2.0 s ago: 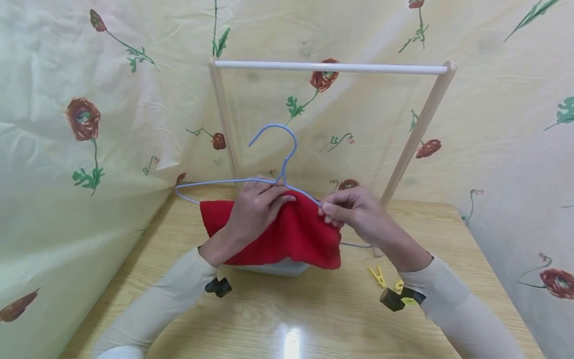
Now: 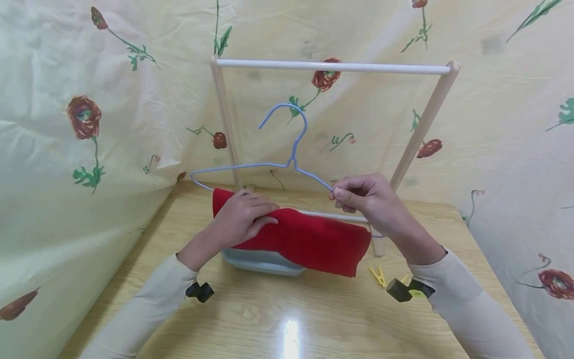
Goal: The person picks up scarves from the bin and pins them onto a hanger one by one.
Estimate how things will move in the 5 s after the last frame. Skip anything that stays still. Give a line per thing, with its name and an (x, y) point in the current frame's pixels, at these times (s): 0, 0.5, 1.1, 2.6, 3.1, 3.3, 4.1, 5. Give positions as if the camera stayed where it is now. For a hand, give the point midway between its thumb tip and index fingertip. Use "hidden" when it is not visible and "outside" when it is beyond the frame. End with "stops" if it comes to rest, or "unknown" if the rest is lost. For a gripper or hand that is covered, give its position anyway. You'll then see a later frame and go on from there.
red scarf: (291, 235) (291, 233) (298, 235) (301, 230) (297, 234) (298, 234) (294, 230) (290, 232)
left hand: (287, 216) (289, 212) (278, 208) (280, 210) (320, 221) (325, 223) (314, 208) (320, 215)
right hand: (340, 197) (342, 199) (348, 194) (347, 187) (343, 189) stops

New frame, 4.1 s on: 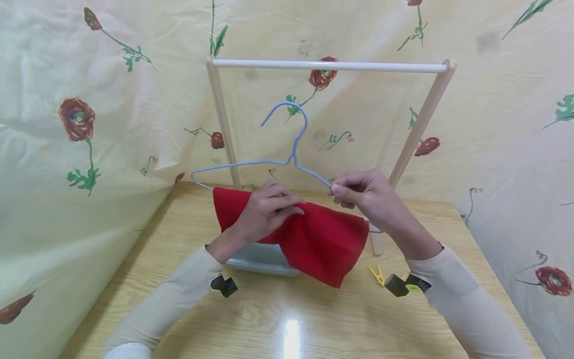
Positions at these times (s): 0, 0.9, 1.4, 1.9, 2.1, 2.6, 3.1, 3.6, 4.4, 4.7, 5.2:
blue wire hanger: (292, 162) (291, 159) (288, 160) (287, 162) (288, 161) (284, 162) (281, 165) (290, 161) (293, 162) (293, 162) (299, 163)
red scarf: (291, 230) (288, 232) (287, 234) (286, 232) (285, 233) (284, 232) (282, 239) (284, 231) (284, 237) (289, 237) (294, 238)
left hand: (312, 208) (318, 215) (334, 228) (327, 220) (325, 217) (328, 220) (324, 229) (316, 227) (300, 223) (306, 226) (301, 224)

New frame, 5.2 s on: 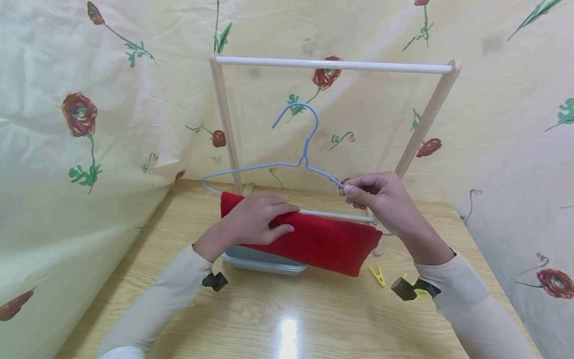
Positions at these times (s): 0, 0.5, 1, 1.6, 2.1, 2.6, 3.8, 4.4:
left hand: (305, 222) (296, 222) (281, 219) (279, 216) (260, 186) (262, 181) stops

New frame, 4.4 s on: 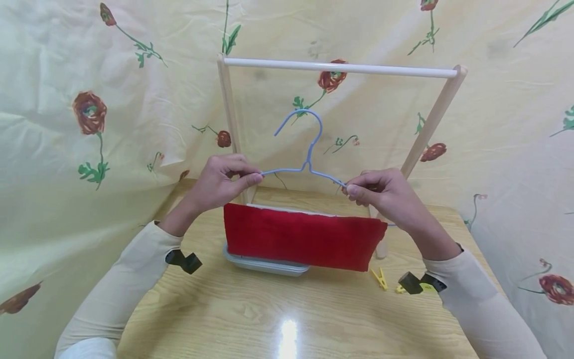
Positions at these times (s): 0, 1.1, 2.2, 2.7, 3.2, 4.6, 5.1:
yellow clothespin: (403, 288) (403, 288) (403, 288) (403, 288) (406, 288) (403, 238) (393, 222)
right hand: (355, 192) (423, 190) (422, 273) (419, 283) (417, 286) (421, 241) (410, 225)

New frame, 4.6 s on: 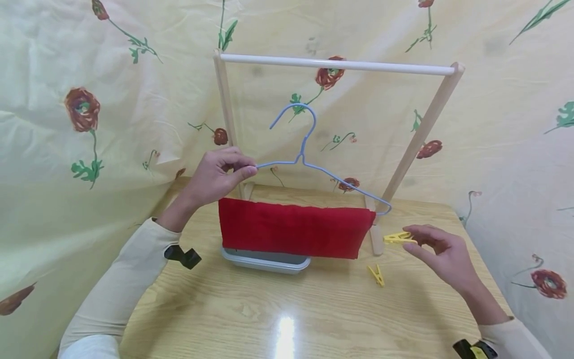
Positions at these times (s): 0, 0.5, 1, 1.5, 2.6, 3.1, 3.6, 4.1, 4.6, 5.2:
blue wire hanger: (300, 161) (302, 160) (305, 158) (309, 156) (313, 150) (315, 149) (316, 147) (317, 148) (316, 150) (310, 151)
red scarf: (294, 229) (295, 229) (297, 227) (302, 225) (310, 221) (313, 219) (312, 216) (314, 215) (312, 219) (307, 220)
yellow clothespin: (398, 238) (388, 224) (360, 209) (331, 199) (261, 192) (249, 192) (243, 193) (243, 194) (240, 195) (234, 190)
left hand: (265, 172) (267, 172) (271, 171) (275, 170) (278, 164) (280, 162) (281, 162) (282, 162) (281, 165) (275, 164)
right hand: (417, 239) (407, 223) (381, 209) (348, 196) (273, 188) (259, 185) (251, 182) (249, 183) (247, 191) (246, 193)

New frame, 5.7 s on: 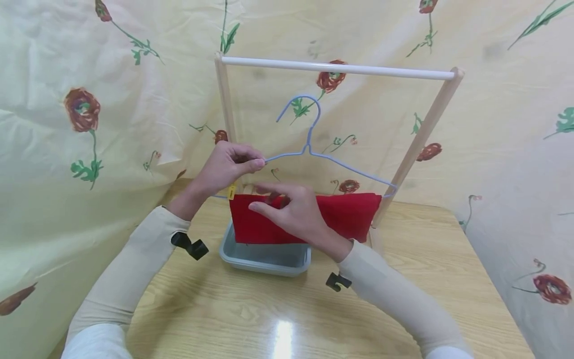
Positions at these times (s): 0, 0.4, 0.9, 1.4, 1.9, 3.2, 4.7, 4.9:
blue wire hanger: (308, 152) (305, 150) (302, 151) (298, 151) (297, 154) (299, 160) stops
red scarf: (303, 218) (301, 220) (297, 217) (294, 220) stops
yellow clothespin: hidden hidden (379, 277) (379, 277) (379, 277) (377, 277) (372, 268) (374, 265)
right hand: (263, 197) (291, 202) (347, 203) (387, 225) (392, 238) (386, 270) stops

